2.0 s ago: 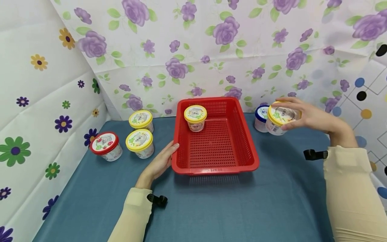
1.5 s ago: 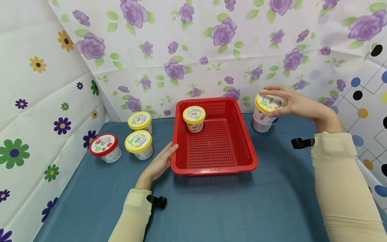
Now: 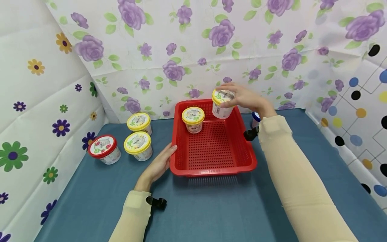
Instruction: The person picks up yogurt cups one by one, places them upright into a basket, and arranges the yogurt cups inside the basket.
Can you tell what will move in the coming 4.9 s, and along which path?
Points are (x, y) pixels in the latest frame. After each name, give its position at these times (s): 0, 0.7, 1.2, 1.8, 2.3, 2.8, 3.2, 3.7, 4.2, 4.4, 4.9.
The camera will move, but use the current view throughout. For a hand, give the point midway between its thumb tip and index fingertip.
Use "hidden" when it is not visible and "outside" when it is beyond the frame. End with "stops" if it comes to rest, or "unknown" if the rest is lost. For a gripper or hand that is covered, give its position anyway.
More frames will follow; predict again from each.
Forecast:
yogurt cup with yellow lid: (223, 104) (217, 109) (216, 114) (216, 115) stops
right hand: (216, 98) (209, 104) (208, 109) (207, 112) (207, 115) (206, 115) (206, 113) (207, 108) (215, 100) (226, 98) (249, 104)

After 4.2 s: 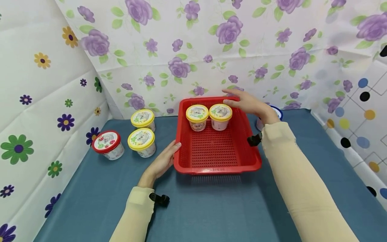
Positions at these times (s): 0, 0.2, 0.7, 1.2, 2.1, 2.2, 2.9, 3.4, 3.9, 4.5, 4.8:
right hand: (220, 98) (232, 97) (255, 103) (261, 110) (265, 112) (266, 113) (264, 117) stops

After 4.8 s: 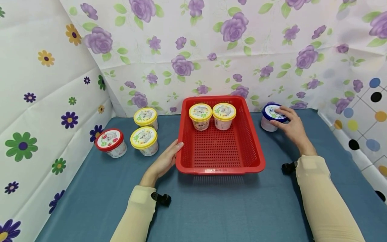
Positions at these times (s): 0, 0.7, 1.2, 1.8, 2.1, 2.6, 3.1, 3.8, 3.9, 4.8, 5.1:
yogurt cup with blue lid: (273, 117) (275, 111) (274, 105) (271, 101) (268, 99) (262, 95) (250, 94) (225, 102) (224, 104) (209, 119) (206, 124)
right hand: (269, 116) (271, 110) (269, 104) (267, 101) (264, 98) (259, 94) (248, 94) (224, 101) (222, 103) (209, 116) (205, 120)

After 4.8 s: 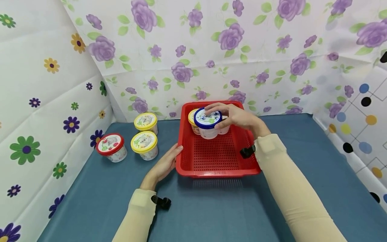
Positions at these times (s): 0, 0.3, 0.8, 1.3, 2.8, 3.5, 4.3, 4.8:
yogurt cup with blue lid: (208, 123) (205, 127) (205, 133) (204, 139) (202, 139) stops
right hand: (207, 120) (204, 124) (203, 130) (201, 137) (200, 140) (199, 139) (199, 138) (199, 129)

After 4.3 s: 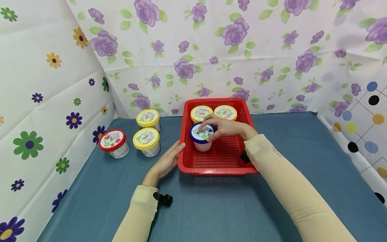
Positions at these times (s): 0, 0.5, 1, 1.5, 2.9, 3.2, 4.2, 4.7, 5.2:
right hand: (201, 136) (202, 127) (207, 120) (218, 114) (238, 118) (241, 120) (248, 123) stops

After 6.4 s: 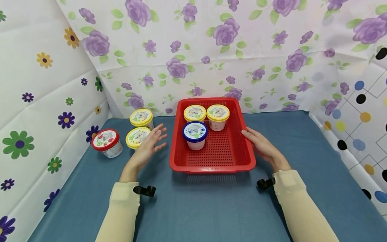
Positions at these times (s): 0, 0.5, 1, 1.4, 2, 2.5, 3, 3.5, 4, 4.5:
left hand: (161, 128) (152, 122) (145, 123) (146, 130) (146, 132) (145, 134) (147, 136) (146, 136) (146, 137) (149, 134)

